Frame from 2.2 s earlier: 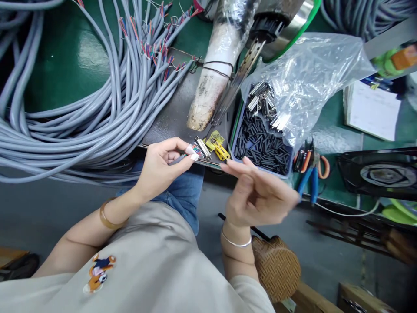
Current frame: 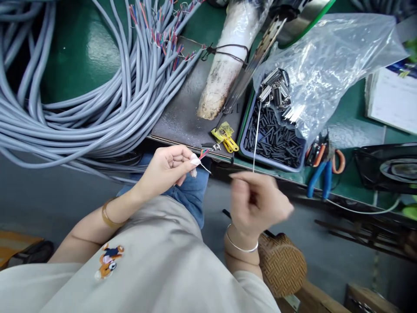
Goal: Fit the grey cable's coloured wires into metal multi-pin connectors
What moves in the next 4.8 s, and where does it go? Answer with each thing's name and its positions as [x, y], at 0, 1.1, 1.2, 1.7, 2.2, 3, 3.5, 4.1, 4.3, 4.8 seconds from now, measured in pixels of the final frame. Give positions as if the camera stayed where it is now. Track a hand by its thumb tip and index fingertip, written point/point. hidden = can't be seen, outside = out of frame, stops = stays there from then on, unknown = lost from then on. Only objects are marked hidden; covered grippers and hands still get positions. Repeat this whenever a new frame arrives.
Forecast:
grey cable with metal multi-pin connector: [201, 156] [202, 161] [204, 155] [206, 155] [215, 161] [207, 150] [208, 148] [205, 135] [208, 132] [210, 129]
thin silver solder wire: [257, 139] [286, 121] [261, 128] [250, 125] [248, 121] [235, 121] [234, 121] [233, 122] [234, 120] hidden
left hand: [207, 163]/[194, 167] [206, 169]/[195, 166] [208, 164]/[199, 162] [212, 162]/[203, 162] [212, 172]/[218, 175] [204, 156]/[205, 165] [204, 155]/[205, 164] [201, 142]/[202, 150] [204, 138]/[204, 148] [206, 134]/[208, 143]
right hand: [226, 174]/[225, 174] [292, 145]/[292, 149] [254, 161]/[253, 161] [231, 162]/[227, 165] [233, 159]/[233, 153] [219, 155]/[213, 146] unknown

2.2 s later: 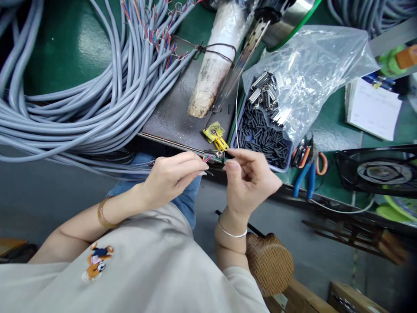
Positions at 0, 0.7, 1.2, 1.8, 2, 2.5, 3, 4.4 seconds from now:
grey cable with metal multi-pin connector: [205, 159] [196, 148] [198, 146] [195, 133] [198, 131] [200, 127] [197, 130] [200, 126]
thin silver solder wire: [236, 120] [224, 120] [223, 120] [222, 120] [223, 119] hidden hidden hidden
left hand: [200, 170]/[207, 172] [194, 154]/[194, 163] [193, 153]/[194, 162] [191, 139]/[192, 148] [194, 136]/[193, 146] [196, 132]/[197, 141] [194, 136]/[193, 141] [196, 130]/[195, 139]
right hand: [221, 157]/[222, 151] [208, 153]/[203, 144] unknown

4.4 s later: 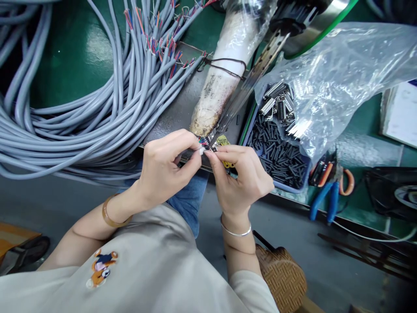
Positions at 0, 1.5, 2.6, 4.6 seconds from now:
grey cable with metal multi-pin connector: [203, 145] [195, 175] [199, 147] [147, 184]
left hand: [198, 149]/[196, 160] [193, 182]/[193, 178] [195, 148]/[202, 153] [146, 144]/[147, 128]

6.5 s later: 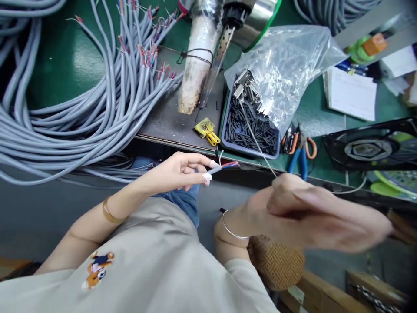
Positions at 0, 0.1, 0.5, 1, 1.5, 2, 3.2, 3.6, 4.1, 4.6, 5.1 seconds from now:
grey cable with coloured wire ends: [215, 170] [213, 162] [180, 152] [184, 153] [187, 151] [188, 150] [185, 153] [187, 156] [185, 148] [185, 147] [191, 154]
thin silver solder wire: [243, 135] [243, 135] [225, 125] [209, 116] [209, 115] [210, 113] [214, 111] [215, 122] [211, 117] [214, 119] [213, 110]
left hand: [215, 178]/[219, 167] [212, 170]/[215, 163] [180, 157]/[183, 152] [190, 157]/[188, 157] [193, 155]/[191, 157] [197, 153]/[190, 156] [193, 158]/[186, 155] [187, 157]/[187, 160] [195, 150]/[184, 148] [198, 149]/[186, 150] [200, 156]/[191, 155]

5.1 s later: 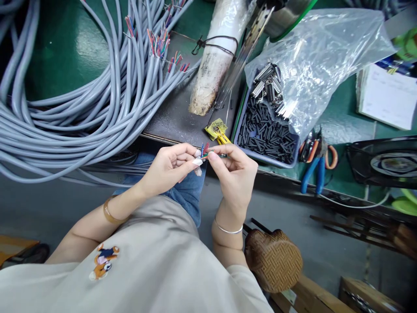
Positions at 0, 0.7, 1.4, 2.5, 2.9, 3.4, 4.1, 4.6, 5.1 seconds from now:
grey cable with coloured wire ends: [199, 159] [197, 157] [198, 163] [198, 159] [200, 160] [203, 159] [203, 158] [195, 154] [191, 163]
thin silver solder wire: [228, 111] [227, 112] [228, 111] [225, 114] [226, 114] [228, 111] [227, 109] [226, 111] [235, 121]
left hand: [210, 164]/[200, 160] [204, 163]/[200, 159] [200, 166]/[205, 166] [201, 163]/[204, 163] [201, 164]/[207, 163] [206, 163]/[204, 157] [204, 160]/[204, 164] [208, 157]/[196, 160] [204, 166]/[192, 166]
right hand: [207, 153]/[207, 154] [208, 155]/[207, 159] [208, 160]/[205, 161] [208, 158]/[204, 159] [209, 158]/[208, 159] [207, 157]/[207, 160] [216, 153]/[211, 155] [207, 157]/[205, 157] [205, 170]/[196, 162]

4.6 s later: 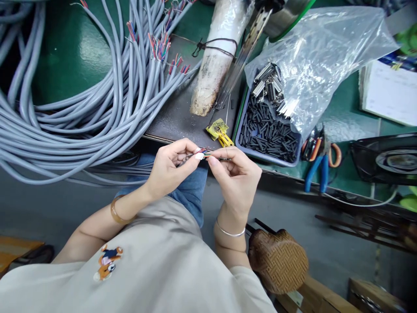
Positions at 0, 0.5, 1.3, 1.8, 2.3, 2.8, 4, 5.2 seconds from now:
grey cable with coloured wire ends: [197, 154] [193, 163] [185, 177] [179, 182] [191, 170] [191, 169] [191, 161] [125, 168]
thin silver solder wire: [227, 111] [236, 121] [232, 129] [231, 136] [229, 115] [232, 118] [236, 129] hidden
left hand: [210, 156]/[198, 160] [207, 166]/[194, 166] [187, 180]/[188, 180] [181, 183]/[180, 181] [201, 178]/[193, 177] [198, 172]/[190, 176] [198, 162]/[186, 168] [119, 173]/[130, 172]
right hand: [209, 156]/[206, 157] [207, 169]/[198, 161] [191, 182]/[187, 184] [180, 183]/[180, 183] [198, 167]/[194, 169] [199, 166]/[199, 175] [281, 146]/[280, 143] unknown

